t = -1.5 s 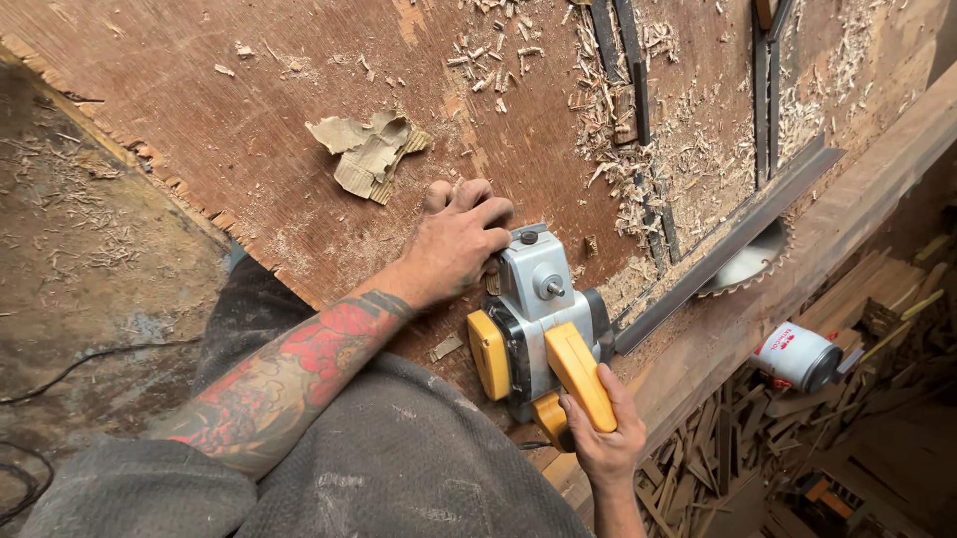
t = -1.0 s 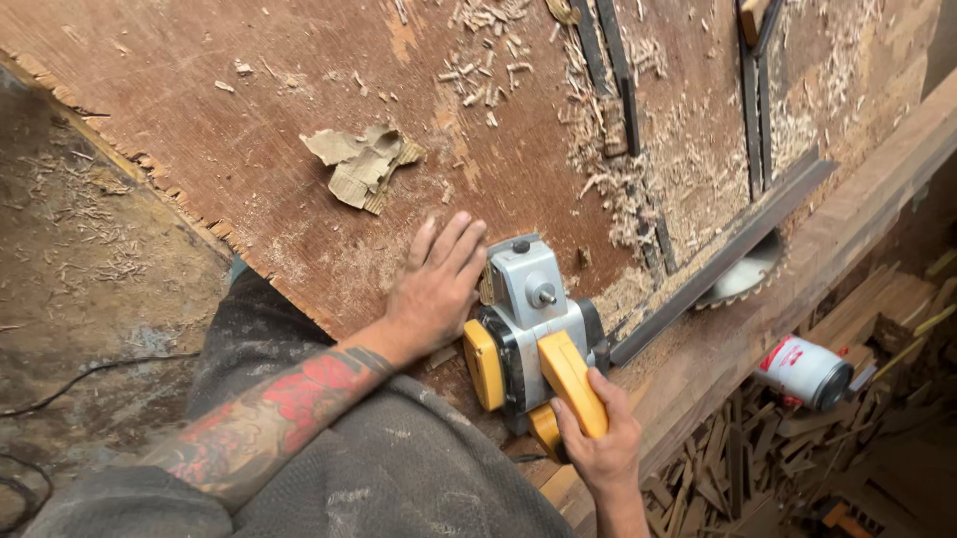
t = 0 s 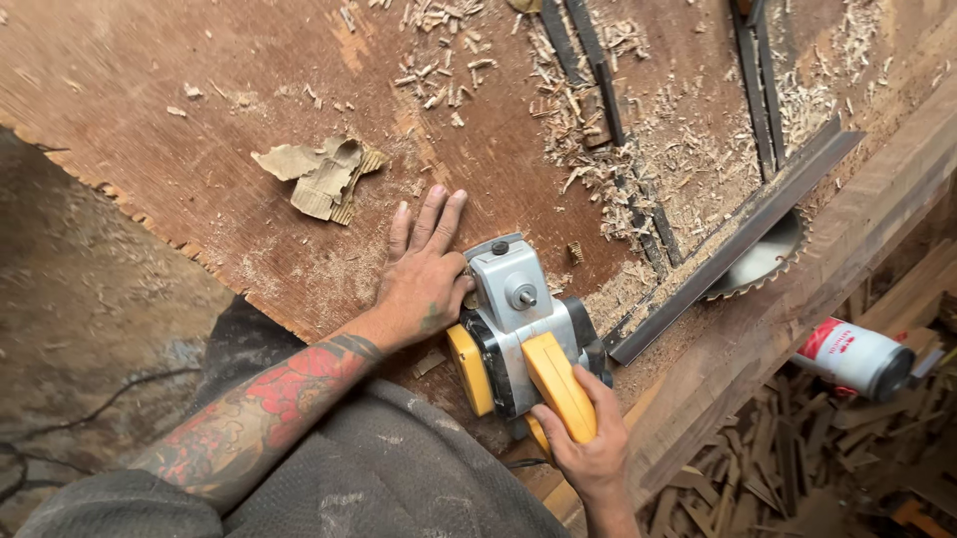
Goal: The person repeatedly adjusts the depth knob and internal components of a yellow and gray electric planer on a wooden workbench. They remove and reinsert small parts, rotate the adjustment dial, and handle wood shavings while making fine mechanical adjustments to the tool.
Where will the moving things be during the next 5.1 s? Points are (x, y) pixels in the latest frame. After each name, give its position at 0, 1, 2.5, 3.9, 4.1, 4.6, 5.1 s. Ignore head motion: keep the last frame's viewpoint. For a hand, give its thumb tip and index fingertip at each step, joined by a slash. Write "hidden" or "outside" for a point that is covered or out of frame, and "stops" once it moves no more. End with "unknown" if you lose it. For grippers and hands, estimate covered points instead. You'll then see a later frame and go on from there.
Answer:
yellow and gray electric planer: (528, 341) (517, 345) (523, 347) (497, 366) stops
small folded cardboard shim: hidden hidden hidden (394, 357) (374, 363) (322, 340) (342, 333)
left hand: (470, 286)/(456, 275) (445, 273)/(519, 239) (440, 273)/(515, 227) (375, 376)/(393, 346) (357, 369)/(367, 362) (299, 330)/(305, 332) (332, 328)/(341, 329)
right hand: (542, 410)/(582, 374) (526, 416)/(565, 377) (535, 414)/(575, 384) (402, 365)/(400, 358) (382, 378)/(381, 366) (345, 363)/(341, 354) (341, 353)/(347, 334)

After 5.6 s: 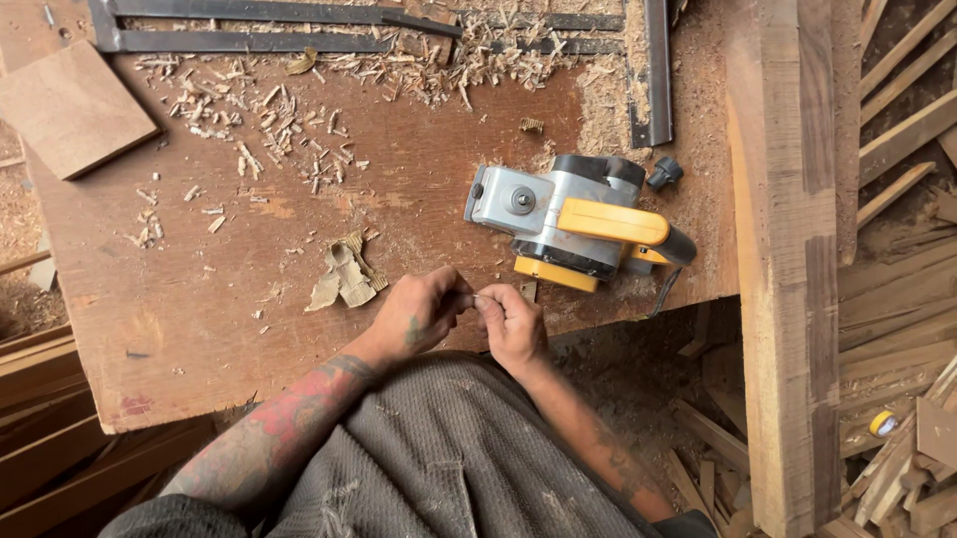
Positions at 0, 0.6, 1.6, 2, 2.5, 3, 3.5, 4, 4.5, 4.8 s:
small folded cardboard shim: (467, 300) (470, 278) (478, 231) (480, 230) (481, 230) (481, 231) (479, 230) (485, 232) (485, 227) hidden
left hand: (469, 299)/(465, 295) (461, 249)/(469, 262) (481, 213)/(479, 209) (478, 214)/(473, 211) (481, 217)/(474, 213) (477, 215)/(472, 215) (475, 217)/(468, 210) (485, 211)/(474, 203) (491, 210)/(479, 206) (497, 203)/(470, 188)
right hand: (479, 295)/(477, 299) (481, 268)/(478, 259) (454, 249)/(486, 208) (466, 252)/(487, 212) (487, 251)/(491, 219) (506, 241)/(494, 217) (505, 243)/(494, 229) (471, 254)/(492, 221) (463, 244)/(490, 208) (466, 242)/(491, 205)

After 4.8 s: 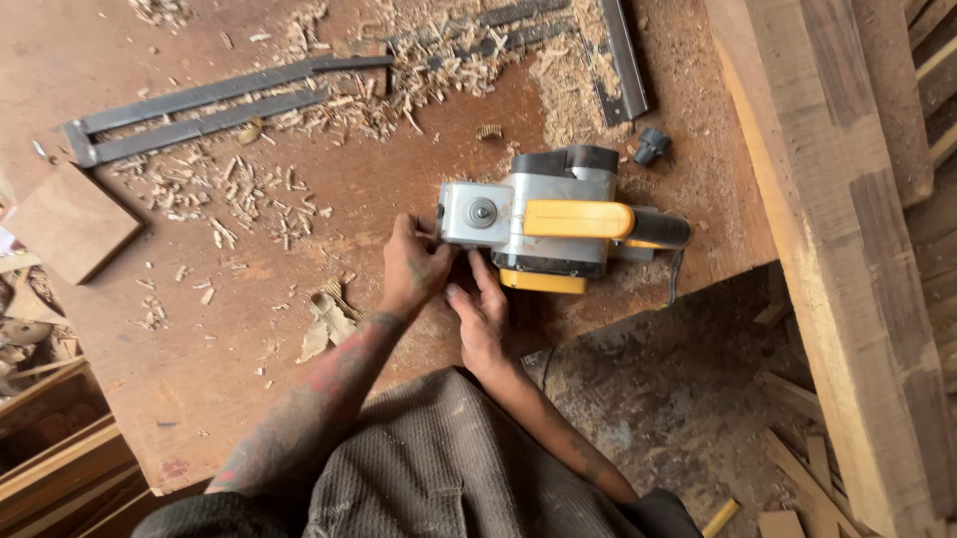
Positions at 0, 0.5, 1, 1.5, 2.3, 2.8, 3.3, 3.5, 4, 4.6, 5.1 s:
yellow and gray electric planer: (534, 220) (534, 220) (534, 220) (563, 198) (555, 187) (554, 186) (557, 185) (555, 184) (558, 184) (564, 177) (568, 174)
left hand: (467, 222)/(437, 213) (465, 225)/(450, 216) (496, 215)/(489, 211) (496, 202)/(490, 200) (493, 213)/(472, 197) (505, 216)/(481, 202) (500, 211)/(485, 201) (500, 210)/(482, 196) (501, 203)/(495, 185) stops
right hand: (442, 269)/(467, 223) (519, 341)/(511, 316) (657, 216)/(645, 145) (658, 196)/(623, 132) (667, 200)/(635, 139) (672, 197)/(639, 136) (670, 197)/(638, 135) (670, 194)/(634, 134) (676, 174)/(638, 115) stops

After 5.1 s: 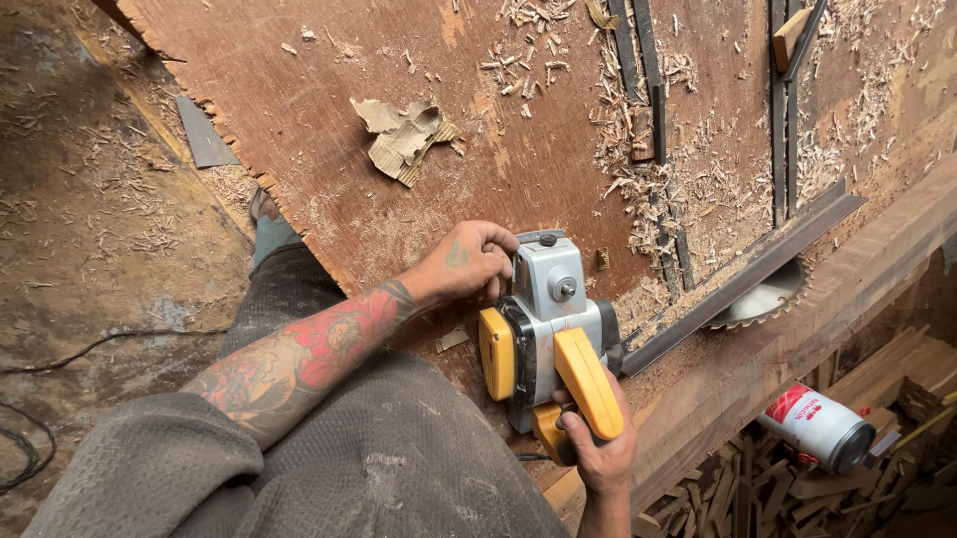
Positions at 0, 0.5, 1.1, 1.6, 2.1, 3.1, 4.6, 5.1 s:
yellow and gray electric planer: (558, 336) (554, 335) (542, 340) (526, 341) (519, 343) (522, 331) stops
crumpled cardboard scrap: (402, 136) (402, 136) (402, 136) (402, 136) (402, 136) (402, 136) (393, 158) (410, 149)
left hand: (500, 266)/(513, 251) (495, 265)/(508, 253) (511, 240)/(521, 224) (557, 239)/(563, 234) (549, 259)/(562, 251) (462, 194)/(500, 181) (426, 134)/(425, 133) (409, 156)/(412, 143)
right hand: (567, 413)/(596, 365) (564, 414)/(594, 365) (542, 419)/(579, 367) (514, 412)/(550, 365) (508, 423)/(545, 372) (549, 398)/(591, 373) (404, 190)/(396, 191) (418, 192)/(452, 184)

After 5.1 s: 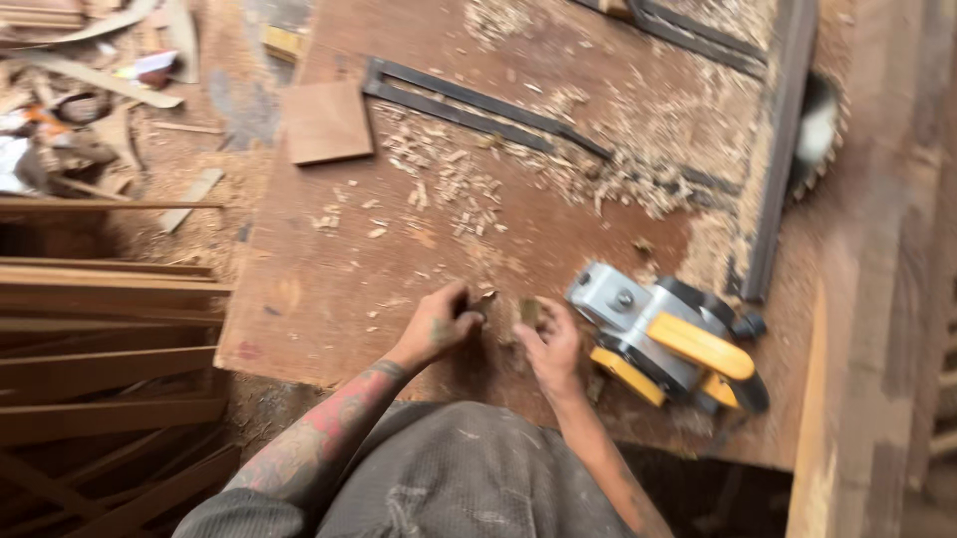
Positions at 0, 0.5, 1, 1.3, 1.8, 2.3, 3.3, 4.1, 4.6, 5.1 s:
torn corrugated cardboard piece: (528, 312) (520, 329) (525, 340) (525, 340) (525, 340) (525, 340) (525, 340) (561, 341) (573, 349) (574, 341)
square wooden board: (327, 121) (330, 118) (333, 142) (347, 166) (356, 167) (364, 170) stops
brown round washer: hidden hidden hidden hidden (712, 395) (806, 362) hidden (640, 305) stops
left hand: (488, 304)/(483, 295) (369, 132)/(385, 117) (399, 177)/(369, 115) (392, 199)/(367, 152) (504, 324)/(504, 299) (506, 337)/(503, 313) (492, 317)/(482, 285) (542, 341)/(545, 336) (554, 338)/(558, 338) (568, 346)/(567, 342)
right hand: (511, 313)/(524, 289) (505, 333)/(513, 305) (556, 387)/(564, 374) (790, 431)/(795, 422) (697, 408)/(707, 383) (781, 377)/(802, 344) (619, 304)/(627, 284) (548, 345)/(543, 331) (564, 357)/(572, 349) (577, 356)/(581, 340)

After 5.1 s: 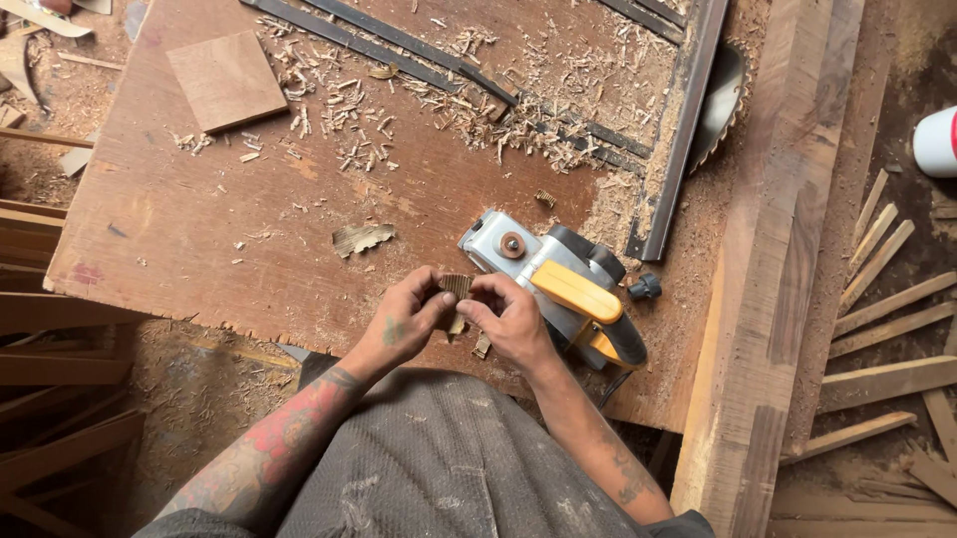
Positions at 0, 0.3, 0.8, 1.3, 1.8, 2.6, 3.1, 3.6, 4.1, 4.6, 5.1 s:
torn corrugated cardboard piece: (455, 288) (467, 291) (478, 295) (472, 306) (474, 289) (476, 270) (484, 268) (454, 262) (503, 241) (508, 249) (517, 247)
left hand: (451, 295)/(452, 291) (456, 308)/(449, 303) (463, 308)/(460, 308) (470, 311)/(467, 307) (469, 288)/(471, 286) (474, 265)/(487, 265) (484, 261)/(482, 256) (449, 256)/(443, 247) (494, 233)/(499, 229) (508, 234)/(509, 231) (511, 230)/(511, 223)
right hand: (459, 304)/(467, 290) (467, 294)/(465, 290) (478, 293)/(480, 283) (483, 310)/(482, 305) (476, 284)/(473, 280) (536, 262)/(539, 252) (499, 276)/(499, 264) (516, 273)/(525, 234) (569, 260)/(566, 238) (548, 268)/(543, 250) (513, 267)/(527, 234)

